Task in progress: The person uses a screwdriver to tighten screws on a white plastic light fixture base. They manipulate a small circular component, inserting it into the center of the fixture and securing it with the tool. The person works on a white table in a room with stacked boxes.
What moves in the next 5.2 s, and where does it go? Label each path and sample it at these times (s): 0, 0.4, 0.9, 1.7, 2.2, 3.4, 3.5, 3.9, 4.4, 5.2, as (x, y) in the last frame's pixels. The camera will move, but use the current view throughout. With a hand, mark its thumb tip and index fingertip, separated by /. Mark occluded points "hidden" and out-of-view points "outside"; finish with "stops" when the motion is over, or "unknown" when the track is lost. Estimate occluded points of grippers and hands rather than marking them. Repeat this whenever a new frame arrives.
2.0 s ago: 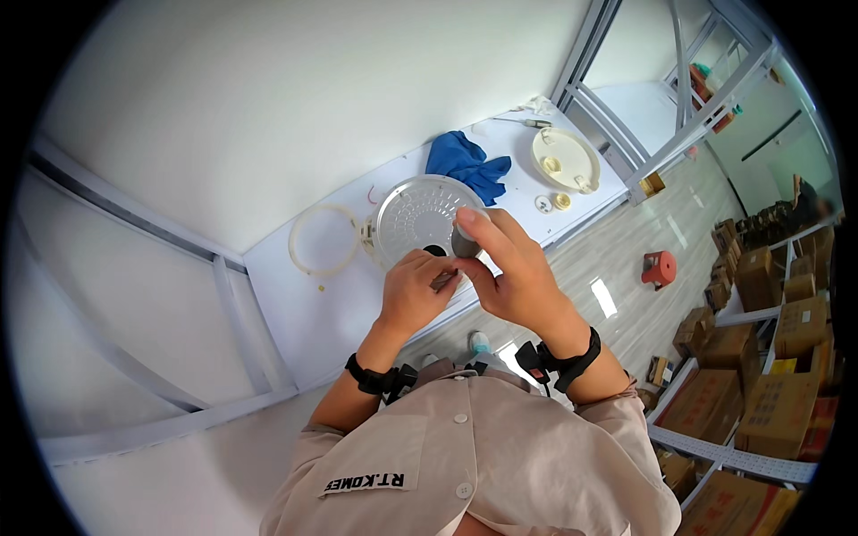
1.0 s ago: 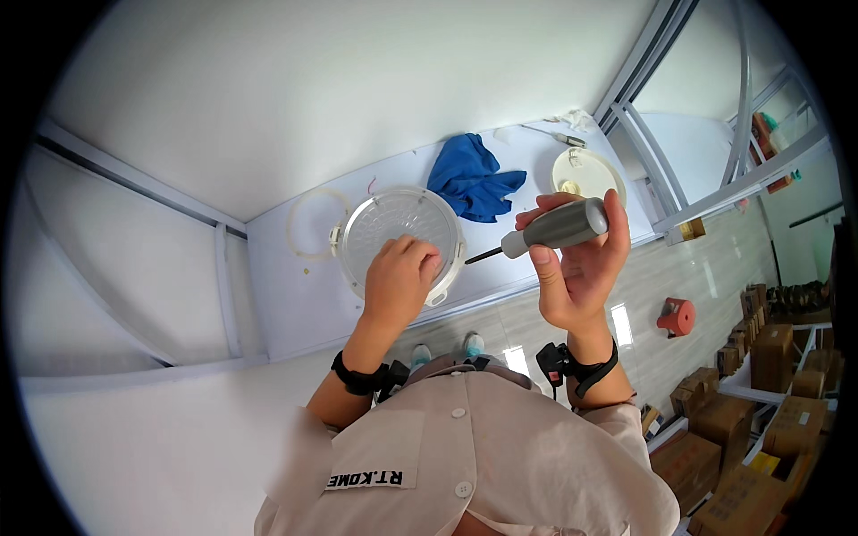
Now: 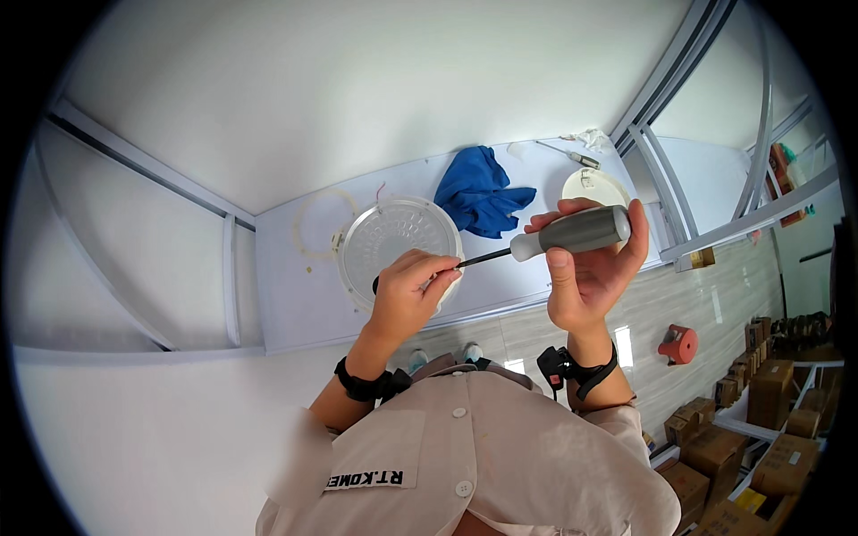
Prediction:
gray-handled screwdriver: (543, 241) (527, 240) (487, 249) (462, 263) (463, 255) (453, 256) (461, 258) (451, 263) (455, 267) (449, 269)
left hand: (455, 274)/(454, 261) (453, 277)/(451, 264) (454, 285)/(452, 272) (449, 289)/(446, 265) (451, 285)/(448, 270) (450, 292)/(452, 271) (450, 293)/(450, 272) (450, 292)/(449, 274) (451, 288)/(450, 273) (451, 290)/(449, 281)
right hand: (547, 252)/(633, 193) (534, 257)/(596, 181) (489, 263)/(529, 183) (457, 276)/(472, 223) (462, 255)/(474, 203) (442, 269)/(458, 209) (452, 259)/(465, 205) (443, 272)/(458, 215) (454, 276)/(461, 218) (449, 278)/(463, 222)

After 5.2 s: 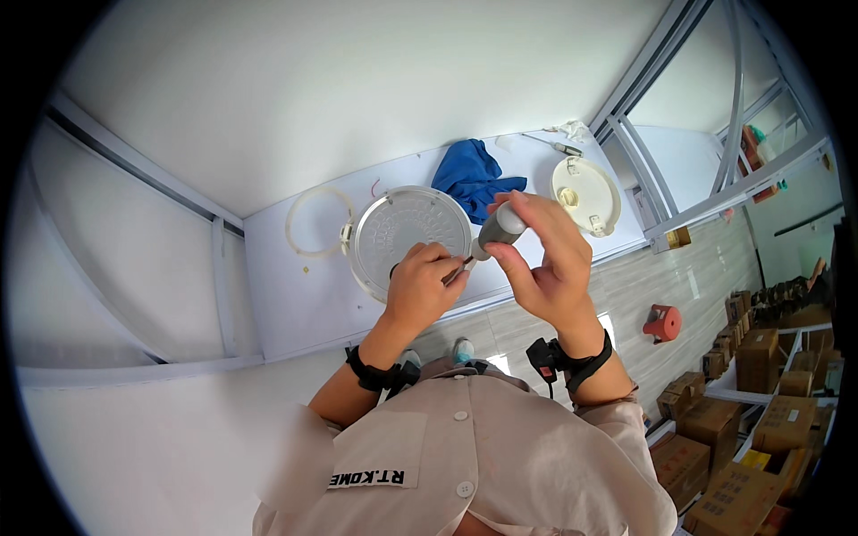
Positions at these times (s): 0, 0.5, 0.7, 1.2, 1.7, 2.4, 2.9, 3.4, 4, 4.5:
gray-handled screwdriver: (487, 241) (484, 239) (485, 238) (484, 242) (485, 239) (482, 234) (497, 232) (504, 261) (480, 291) (473, 311)
left hand: (464, 274)/(461, 266) (463, 275)/(459, 267) (464, 275)/(463, 265) (464, 277)/(463, 264) (464, 276)/(462, 265) (462, 278)/(461, 266) (463, 278)/(464, 265) (451, 300)/(458, 288) (386, 294)/(399, 290) (365, 265)/(379, 259)
right hand: (483, 252)/(504, 194) (484, 243)/(505, 191) (484, 241)/(511, 185) (475, 254)/(486, 197) (471, 247)/(491, 194) (469, 250)/(480, 186) (495, 245)/(532, 166) (485, 271)/(463, 250) (451, 300)/(443, 281) (432, 313)/(428, 292)

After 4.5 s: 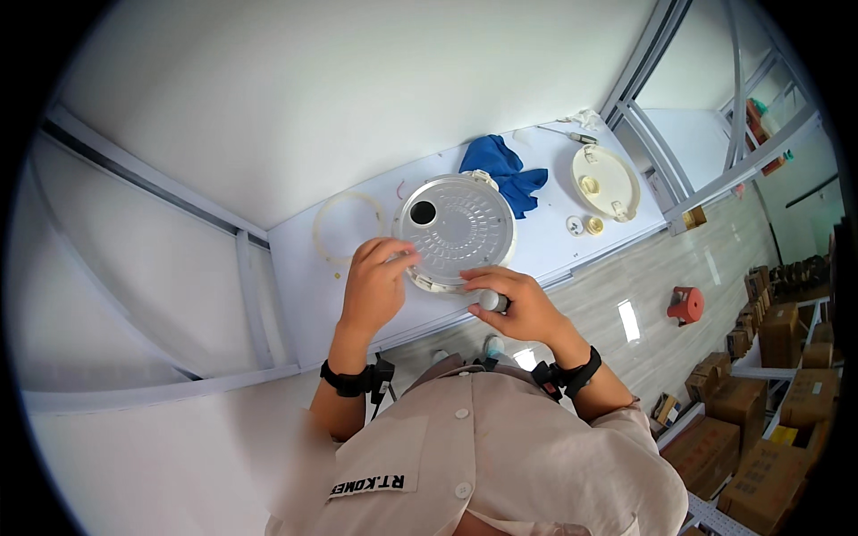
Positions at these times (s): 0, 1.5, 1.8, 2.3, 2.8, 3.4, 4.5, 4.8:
gray-handled screwdriver: (513, 301) (584, 223) (585, 221) (581, 217) (545, 243) (533, 246) (531, 239) (536, 238)
left hand: (401, 264)/(415, 257) (493, 267)/(494, 258) (494, 263)/(495, 254) (497, 270)/(499, 259) (494, 273)/(494, 253) (493, 278)/(493, 252) (491, 276)/(492, 265) (494, 271)/(492, 264)
right hand: (473, 307)/(468, 286) (604, 213)/(622, 171) (610, 213)/(624, 171) (606, 213)/(628, 154) (549, 261)/(573, 193) (531, 263)/(553, 196) (531, 245)/(553, 184) (513, 245)/(544, 186)

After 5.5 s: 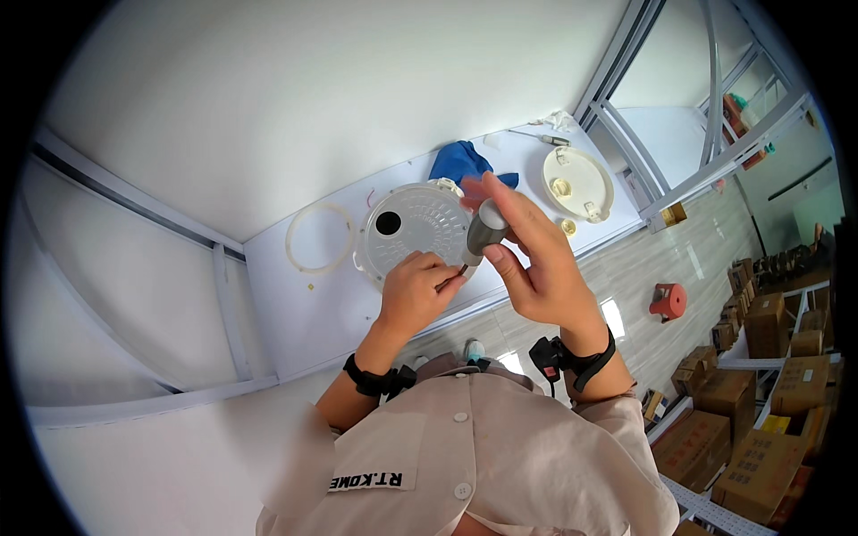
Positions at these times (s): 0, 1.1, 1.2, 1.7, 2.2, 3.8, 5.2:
gray-handled screwdriver: (477, 245) (476, 250) (475, 250) (475, 249) (480, 250) (465, 256) (514, 255)
left hand: (460, 281)/(455, 275) (457, 283)/(453, 275) (458, 282)/(453, 277) (457, 282)/(456, 274) (458, 282)/(455, 274) (459, 281)/(455, 277) (441, 297)/(442, 288)
right hand: (460, 257)/(475, 181) (469, 262)/(475, 204) (459, 273)/(472, 203) (470, 266)/(475, 210) (470, 260)/(479, 216) (464, 264)/(466, 216) (495, 263)/(468, 230)

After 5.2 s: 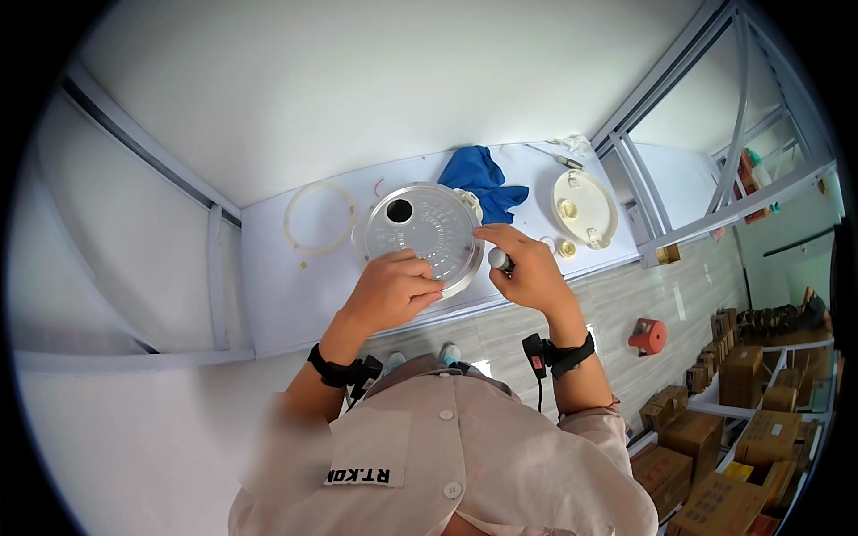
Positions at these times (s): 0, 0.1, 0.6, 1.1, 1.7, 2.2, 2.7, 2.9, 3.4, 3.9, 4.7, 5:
gray-handled screwdriver: (517, 267) (513, 269) (494, 281) (492, 294) (561, 290) (580, 285) (567, 267) (561, 265) (554, 259) (551, 256) (546, 245) (549, 246)
round white fixture base with silver plate: (424, 241) (422, 241) (428, 238) (445, 238) stops
left hand: (437, 296)/(441, 288) (430, 298)/(432, 290) (407, 289)/(411, 282) (394, 270)/(405, 265) (454, 274)/(457, 274) (447, 277)/(450, 277) (458, 265)/(457, 263) (459, 262)/(461, 258) (460, 264)/(466, 257) (458, 262)/(466, 255) (455, 263)/(462, 253) (464, 272)/(470, 241)
right hand: (497, 272)/(477, 235) (489, 274)/(471, 238) (460, 290)/(462, 249) (465, 292)/(469, 263) (547, 277)/(558, 244) (634, 272)/(625, 240) (628, 269)/(616, 241) (620, 263)/(610, 239) (612, 253)/(601, 234) (609, 249)/(599, 233) (594, 242)/(609, 206) (596, 244)/(614, 205)

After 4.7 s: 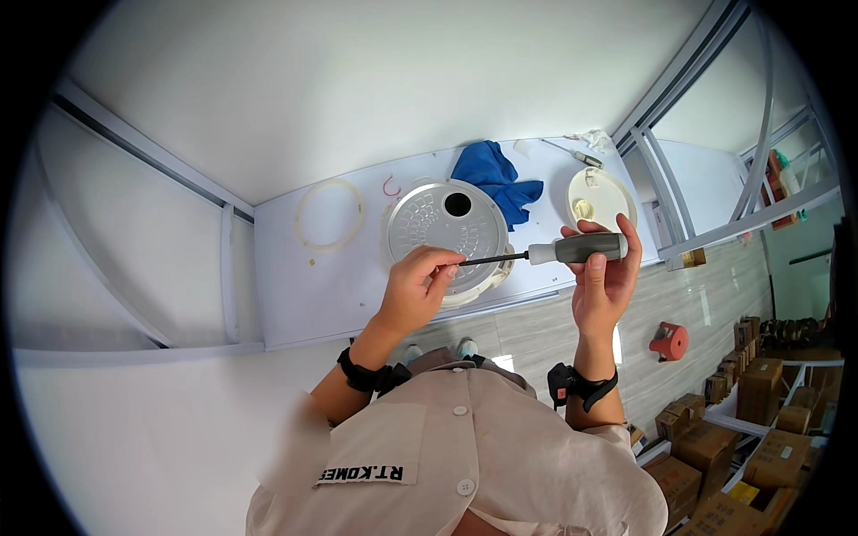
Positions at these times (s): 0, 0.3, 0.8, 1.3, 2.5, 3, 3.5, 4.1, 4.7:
gray-handled screwdriver: (544, 253) (545, 255) (518, 275) (503, 279) (465, 277) (469, 285) (460, 277) (455, 281) (459, 289)
left hand: (452, 267)/(459, 257) (461, 277)/(466, 246) (450, 300)/(442, 290) stops
right hand: (596, 252)/(617, 211) (596, 256)/(621, 211) (546, 290)/(578, 228) (522, 291)/(550, 229) (461, 292)/(499, 213) (461, 283)/(484, 231) (445, 304)/(478, 229) (453, 300)/(462, 245) (451, 295)/(476, 246)

